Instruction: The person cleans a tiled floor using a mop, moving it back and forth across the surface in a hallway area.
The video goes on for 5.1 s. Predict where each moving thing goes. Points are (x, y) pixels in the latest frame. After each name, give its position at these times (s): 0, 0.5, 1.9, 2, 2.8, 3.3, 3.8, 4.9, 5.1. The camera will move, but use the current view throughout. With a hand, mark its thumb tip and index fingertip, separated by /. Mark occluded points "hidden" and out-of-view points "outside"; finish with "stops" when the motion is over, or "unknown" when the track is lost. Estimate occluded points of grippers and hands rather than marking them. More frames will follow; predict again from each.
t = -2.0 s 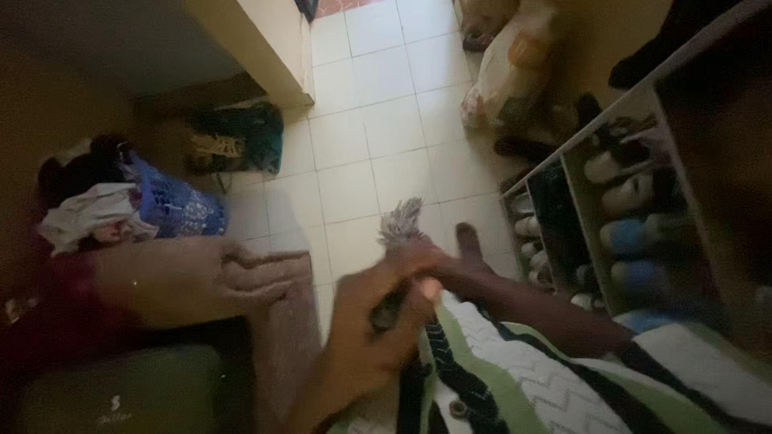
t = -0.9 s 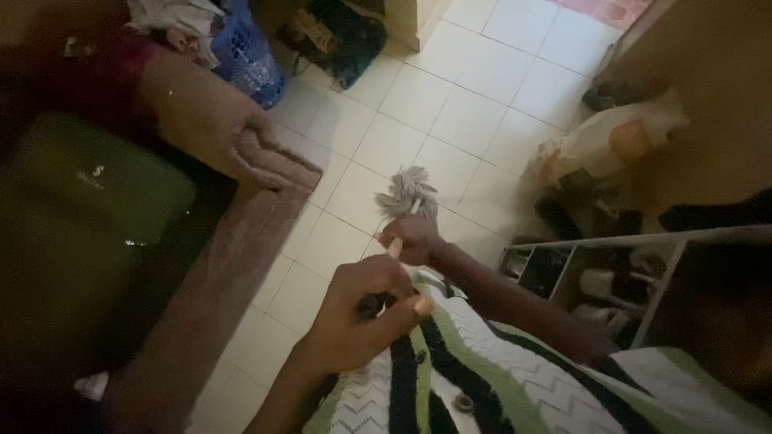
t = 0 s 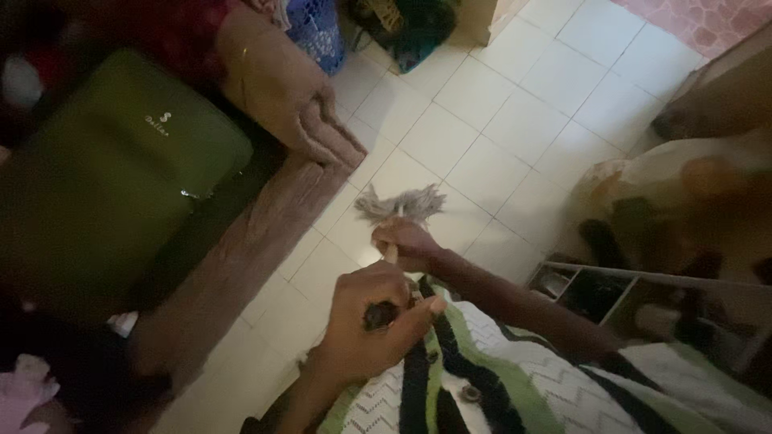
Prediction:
grey string mop with wooden handle: (401, 210) (421, 134) (474, 221) (475, 211) (505, 221) (562, 170) (510, 238) (484, 207) (500, 158)
left hand: (432, 297)/(397, 318) (419, 288)/(400, 306) (464, 270)/(442, 274) (484, 278)/(453, 283) (465, 238)/(446, 246) (517, 233)/(491, 254) (488, 239)/(459, 255) (476, 263)/(452, 287) (473, 238)/(454, 256)
right hand: (375, 252)/(386, 246) (385, 231)/(401, 224) (405, 255)/(413, 248) (415, 238)/(429, 241) (432, 251)/(428, 237) (484, 201)/(486, 196) (426, 263)/(426, 248) (422, 233)/(429, 238) (434, 205)/(450, 203)

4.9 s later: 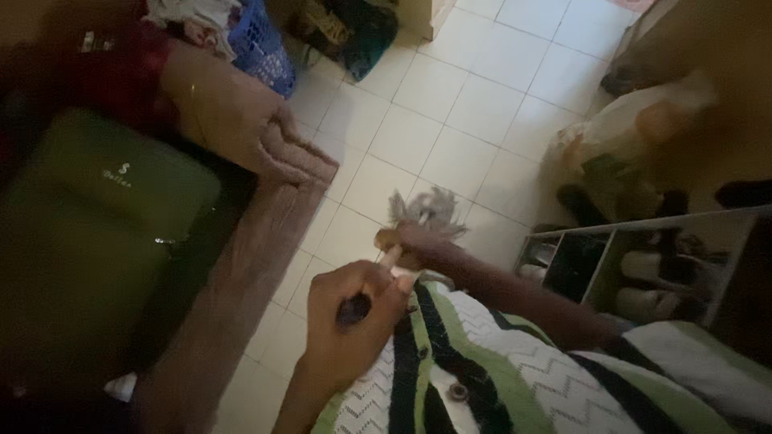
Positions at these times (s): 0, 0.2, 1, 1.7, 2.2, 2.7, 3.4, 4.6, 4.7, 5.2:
grey string mop with wooden handle: (425, 216) (433, 164) (393, 225) (364, 225) (379, 194) (415, 214) (498, 165) (465, 125) (456, 138) (422, 211)
left hand: (399, 283)/(381, 312) (406, 253)/(391, 275) (329, 299)/(315, 324) (258, 311)/(257, 338) (333, 266)/(333, 268) (353, 257)/(352, 295) (436, 228)/(423, 254) (462, 242)/(445, 259) (451, 272)/(421, 285) (372, 289)/(357, 301)
right hand: (381, 250)/(391, 252) (390, 218)/(407, 213) (365, 260)/(352, 260) (314, 278)/(318, 273) (350, 230)/(356, 224) (379, 275)/(372, 253) (430, 207)/(433, 202) (421, 209)/(431, 208) (410, 221)/(424, 223) (379, 249)/(381, 246)

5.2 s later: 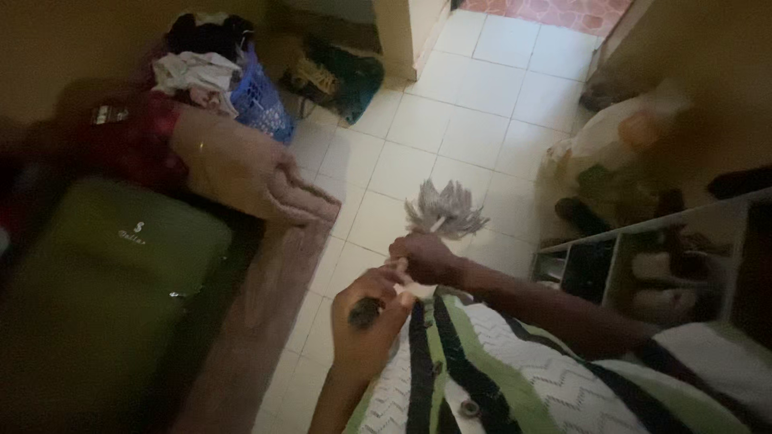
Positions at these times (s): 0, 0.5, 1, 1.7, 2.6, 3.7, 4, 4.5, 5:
grey string mop with wooden handle: (438, 222) (429, 142) (424, 167) (433, 117) (372, 173) (476, 162) (489, 151) (512, 104) (484, 160)
left hand: (406, 293)/(392, 306) (410, 242)/(401, 261) (409, 248)/(400, 272) (439, 195)/(440, 213) (343, 243)/(340, 249) (406, 195)/(410, 208) (446, 177)/(444, 198) (470, 159)/(460, 180) (442, 173)/(440, 198)
right hand: (397, 267)/(398, 263) (393, 227)/(403, 219) (384, 250)/(390, 246) (393, 207)/(403, 206) (334, 238)/(340, 236) (400, 219)/(408, 223) (428, 209)/(428, 207) (453, 177)/(460, 173) (419, 211)/(429, 210)

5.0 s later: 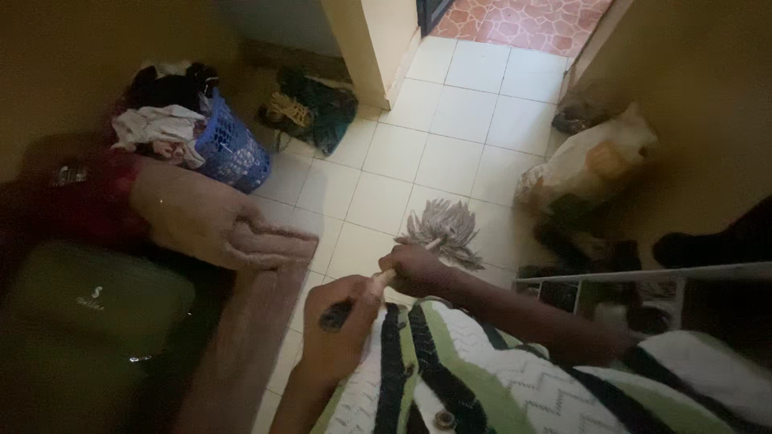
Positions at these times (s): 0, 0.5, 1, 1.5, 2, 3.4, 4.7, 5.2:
grey string mop with wooden handle: (437, 241) (432, 170) (370, 251) (385, 184) (370, 253) (332, 262) (360, 254) (344, 311)
left hand: (376, 286)/(376, 310) (388, 274)/(379, 290) (322, 336)/(319, 358) (346, 278)/(342, 299) (333, 334)/(326, 354) (245, 358)/(254, 377) (296, 405)/(305, 420) (297, 404)/outside
right hand: (380, 282)/(391, 280) (385, 246)/(400, 242) (338, 311)/(343, 306) (357, 260)/(369, 255) (342, 305)/(357, 301) (298, 314)/(320, 311) (331, 330)/(348, 324) (327, 363)/(343, 352)

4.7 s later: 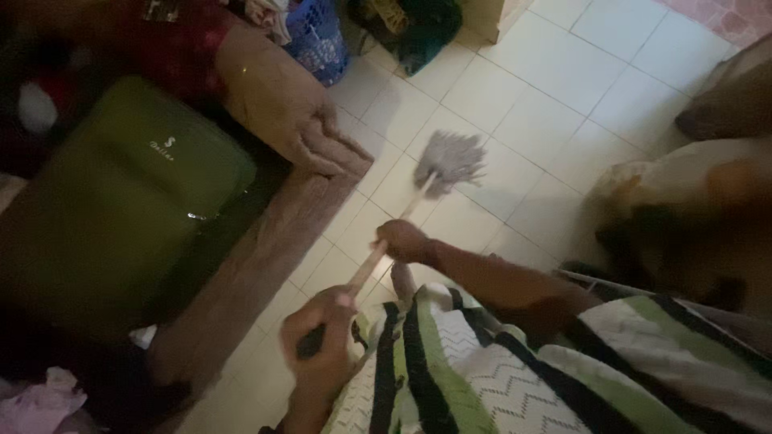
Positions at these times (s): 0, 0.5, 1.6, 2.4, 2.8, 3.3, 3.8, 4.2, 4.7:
grey string mop with wooden handle: (432, 178) (402, 229) (452, 250) (517, 137) (465, 214) (447, 223) (472, 164) (417, 227) (405, 180)
left hand: (349, 299)/(352, 316) (357, 299)/(344, 335) (364, 277)/(358, 302) (446, 251)/(431, 261) (367, 278)/(368, 287) (385, 267)/(374, 291) (395, 244)/(380, 257) (340, 251)/(334, 273) (366, 261)/(362, 258)
right hand: (370, 246)/(386, 246) (361, 274)/(377, 269) (382, 273)/(388, 269) (432, 210)/(451, 207) (367, 266)/(372, 263) (382, 249)/(381, 245) (402, 215)/(402, 201) (359, 257)/(351, 246) (379, 215)/(387, 203)

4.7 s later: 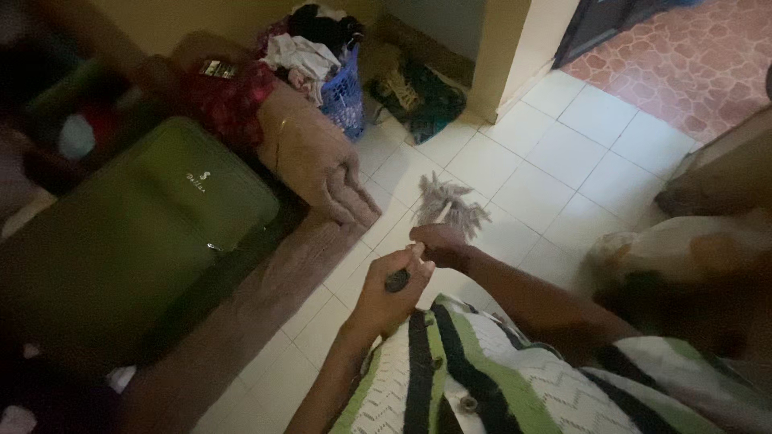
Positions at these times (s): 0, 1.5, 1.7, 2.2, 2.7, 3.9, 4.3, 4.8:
grey string mop with wooden handle: (446, 210) (493, 206) (504, 230) (553, 166) (549, 200) (546, 187) (582, 147) (551, 181)
left hand: (427, 265)/(419, 264) (432, 291)/(423, 302) (442, 270)/(434, 283) (540, 210)/(523, 219) (496, 215)/(487, 235) (494, 186)/(484, 206) (535, 186)/(520, 196) (520, 177)/(498, 202)
right hand: (408, 248)/(415, 239) (417, 262)/(424, 261) (424, 270)/(424, 266) (497, 215)/(495, 203) (456, 234)/(463, 235) (462, 213)/(468, 214) (494, 199)/(507, 203) (469, 217)/(474, 217)

